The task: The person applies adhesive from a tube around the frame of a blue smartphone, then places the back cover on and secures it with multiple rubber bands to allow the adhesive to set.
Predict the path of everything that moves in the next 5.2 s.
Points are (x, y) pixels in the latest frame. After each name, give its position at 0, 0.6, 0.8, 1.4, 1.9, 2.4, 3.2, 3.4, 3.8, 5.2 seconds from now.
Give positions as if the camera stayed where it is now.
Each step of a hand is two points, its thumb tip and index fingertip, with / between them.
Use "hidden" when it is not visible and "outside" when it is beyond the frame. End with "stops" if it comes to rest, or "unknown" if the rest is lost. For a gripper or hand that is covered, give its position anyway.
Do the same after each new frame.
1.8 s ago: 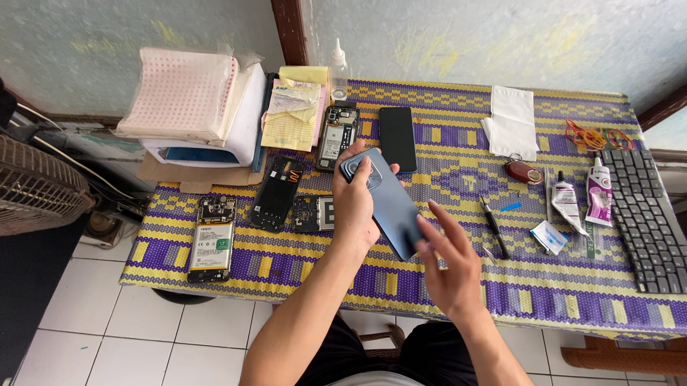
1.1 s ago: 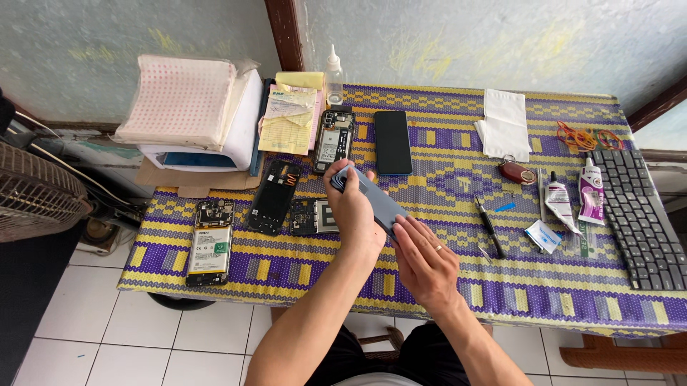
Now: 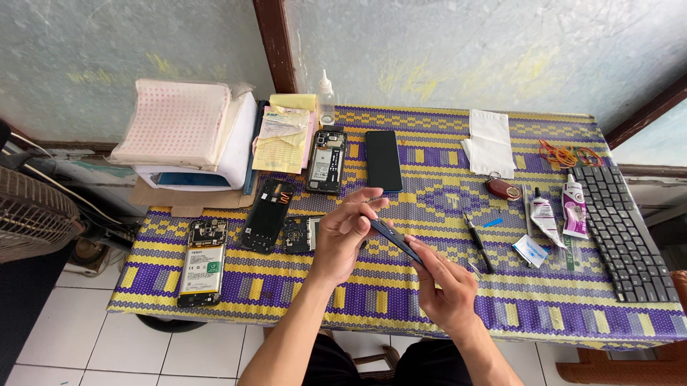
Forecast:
blue smartphone: (393, 238) (394, 248) (390, 248) (392, 247) (393, 251) (403, 278) (420, 273) (419, 270) (403, 261) (419, 320)
red rubber band: hidden hidden hidden hidden (528, 159) (437, 244) (406, 279) (419, 273) (399, 261) (421, 294)
left hand: (367, 226)/(376, 224) (364, 221)/(371, 211) (390, 238)/(379, 202) (393, 233)/(386, 203) (400, 238)/(413, 226) (413, 271)/(428, 278) (428, 297)/(391, 217) (442, 318)/(419, 243) (419, 276)/(405, 256) (437, 319)/(436, 318)
right hand: (418, 267)/(413, 252) (419, 269)/(412, 264) (416, 271)/(400, 266) (541, 146)/(543, 154) (540, 159)/(532, 160) (430, 240)/(428, 249) (432, 273)/(428, 282) (434, 270)/(417, 267) (414, 252)/(411, 256) (411, 280)/(417, 288)

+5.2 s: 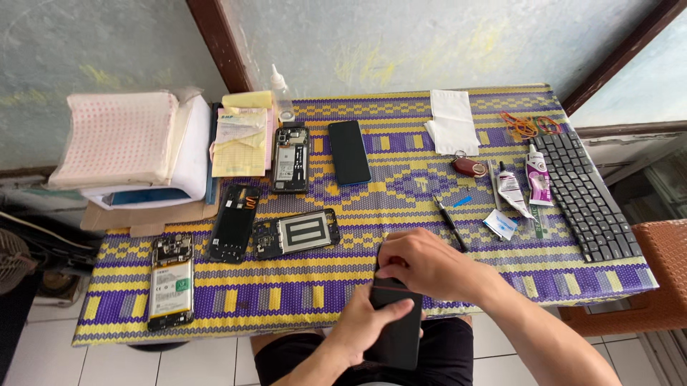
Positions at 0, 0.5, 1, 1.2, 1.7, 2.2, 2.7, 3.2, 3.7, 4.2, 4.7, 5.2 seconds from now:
blue smartphone: (395, 311) (388, 291) (369, 277) (372, 282) (365, 295) (381, 290) (389, 294) (361, 293) (377, 248) (352, 205) (369, 218) (372, 228)
red rubber band: (395, 284) (390, 267) (380, 257) (383, 260) (377, 274) (385, 277) (400, 283) (363, 260) (396, 225) (370, 227) (378, 240) (375, 254)
left hand: (413, 308)/(413, 306) (402, 294)/(397, 268) (380, 269)/(398, 274) (383, 273)/(401, 273) (368, 291)/(393, 294) (347, 283)/(410, 267) (381, 275)/(423, 290) (338, 248)/(391, 268) (322, 219)/(393, 236) (328, 182)/(328, 159) (352, 190)/(362, 173) (349, 198)/(388, 188)
right hand: (383, 272)/(390, 280) (401, 255)/(400, 258) (408, 280)/(429, 271) (430, 292)/(452, 289) (482, 298)/(458, 294) (427, 256)/(391, 206) (394, 288)/(405, 284) (404, 218)/(390, 221) (404, 214)/(408, 230) (473, 172)/(462, 168) (508, 132)/(510, 129) (490, 141)/(488, 131)

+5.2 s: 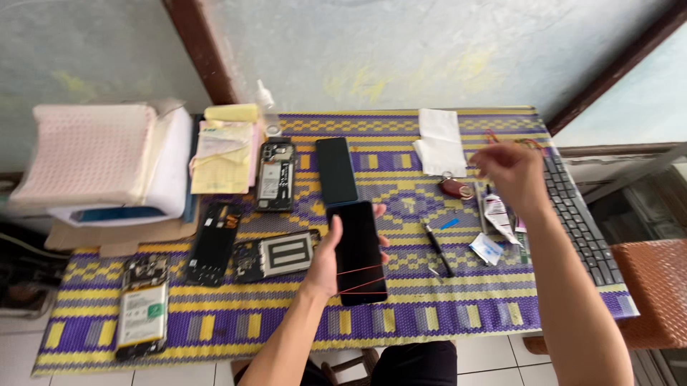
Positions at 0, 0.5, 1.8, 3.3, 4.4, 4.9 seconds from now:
blue smartphone: (357, 253) (338, 329) (364, 275) (356, 318) (355, 290) (325, 258)
red rubber band: (361, 281) (331, 363) (358, 319) (355, 360) (328, 297) (306, 231)
yellow rubber band: (480, 172) (424, 265) (356, 271) (367, 302) (379, 283) (347, 281)
left hand: (335, 222)/(375, 211) (356, 323)/(369, 323) (381, 298)/(380, 298) (364, 338)/(390, 342) (315, 306)/(345, 269) (327, 247)/(330, 220)
right hand: (478, 165)/(477, 156) (469, 266)/(438, 255) (365, 277)/(376, 260) (470, 325)/(448, 324) (402, 273)/(398, 253) (410, 253)/(405, 243)

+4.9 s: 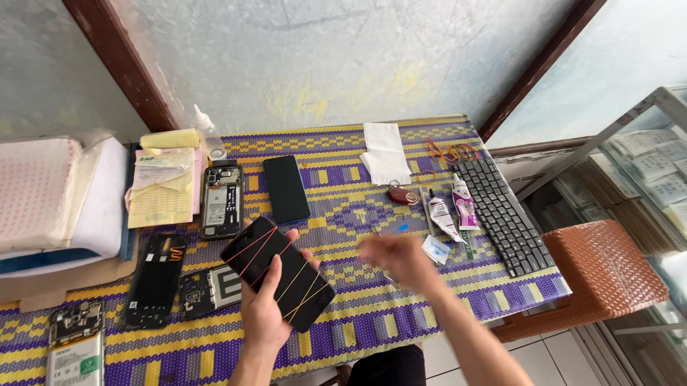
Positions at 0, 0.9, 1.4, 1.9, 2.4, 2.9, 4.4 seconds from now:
blue smartphone: (278, 274) (300, 269) (298, 266) (303, 296) (292, 314) (289, 296) (290, 307)
red rubber band: (255, 250) (289, 239) (287, 237) (300, 270) (295, 288) (279, 259) (269, 288)
yellow rubber band: (303, 295) (308, 287) (306, 284) (306, 321) (288, 345) (298, 322) (307, 330)
orange rubber band: hidden hidden (428, 143) (333, 249) (330, 280) (304, 263) (304, 292)
left hand: (278, 264)/(281, 236) (293, 251)/(290, 221) (295, 250)/(290, 219) (305, 293)/(329, 270) (301, 308)/(324, 290) (281, 269)/(288, 265) (283, 299)/(298, 272)
right hand: (366, 260)/(361, 250) (431, 138)/(430, 140) (426, 144)/(433, 155) (339, 244)/(345, 254) (346, 285)/(366, 302) (325, 322)/(321, 304) (349, 291)/(347, 272)

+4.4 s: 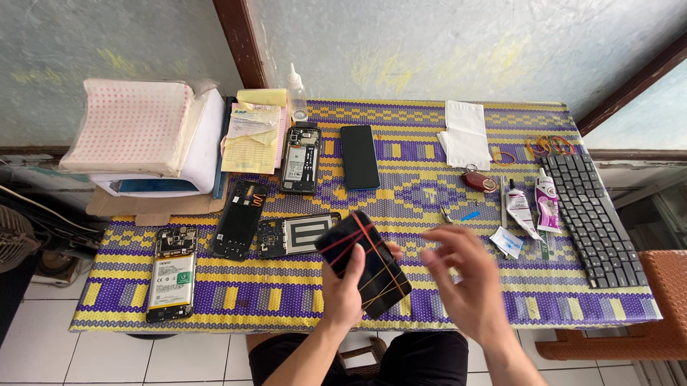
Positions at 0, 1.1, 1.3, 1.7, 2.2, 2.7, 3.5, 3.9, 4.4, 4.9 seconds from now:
blue smartphone: (364, 264) (365, 248) (365, 247) (367, 245) (368, 247) (376, 267) (367, 274) (363, 263) (348, 255) (365, 265)
red rubber band: (347, 242) (371, 275) (372, 274) (373, 271) (375, 274) (369, 294) (361, 311) (366, 298) (364, 282) (378, 301)
yellow rubber band: (378, 287) (362, 224) (362, 224) (363, 224) (364, 224) (377, 263) (370, 257) (360, 235) (335, 228) (356, 246)
orange rubber band: (379, 253) (351, 250) (352, 249) (353, 247) (354, 248) (360, 259) (350, 270) (348, 264) (334, 259) (351, 265)
yellow-orange rubber band: (505, 158) (505, 158) (505, 158) (505, 159) (501, 162) (415, 248) (406, 250) (380, 224) (364, 240) (375, 242)
left hand: (361, 254)/(373, 234) (369, 239)/(380, 223) (369, 238)/(384, 227) (372, 238)/(384, 223) (373, 241)/(387, 225) (385, 308)/(406, 240) (385, 288)/(397, 265) (368, 248)/(374, 247) (348, 239)/(354, 233) (380, 270)/(383, 285)
right hand: (425, 260)/(423, 243) (527, 153)/(536, 150) (529, 150)/(538, 155) (503, 164)/(506, 166) (517, 165)/(503, 169) (405, 255)/(402, 273) (458, 235)/(437, 214) (386, 295)/(383, 259) (419, 306)/(408, 300) (401, 284)/(386, 280)

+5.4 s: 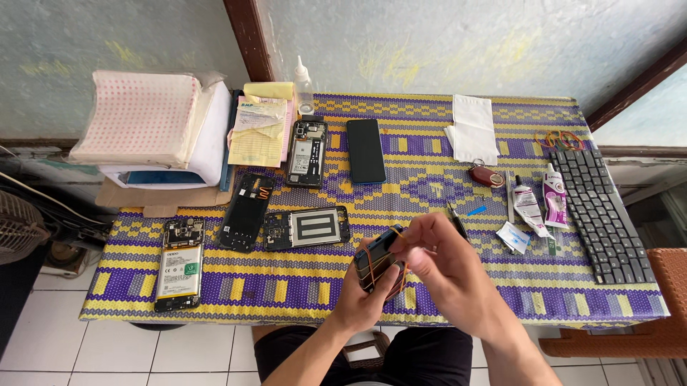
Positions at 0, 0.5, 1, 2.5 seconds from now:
blue smartphone: (380, 264) (368, 249) (373, 251) (386, 251)
orange rubber band: (370, 269) (354, 255) (360, 259) hidden
yellow-orange rubber band: (400, 263) (382, 238) (389, 241) hidden
left hand: (396, 275)/(396, 256) (369, 241)/(373, 226) (325, 228)/(343, 220) (401, 266)/(394, 219)
right hand: (412, 259)/(404, 250) (398, 281)/(388, 278) (403, 283)/(394, 274) (402, 282)/(410, 280)

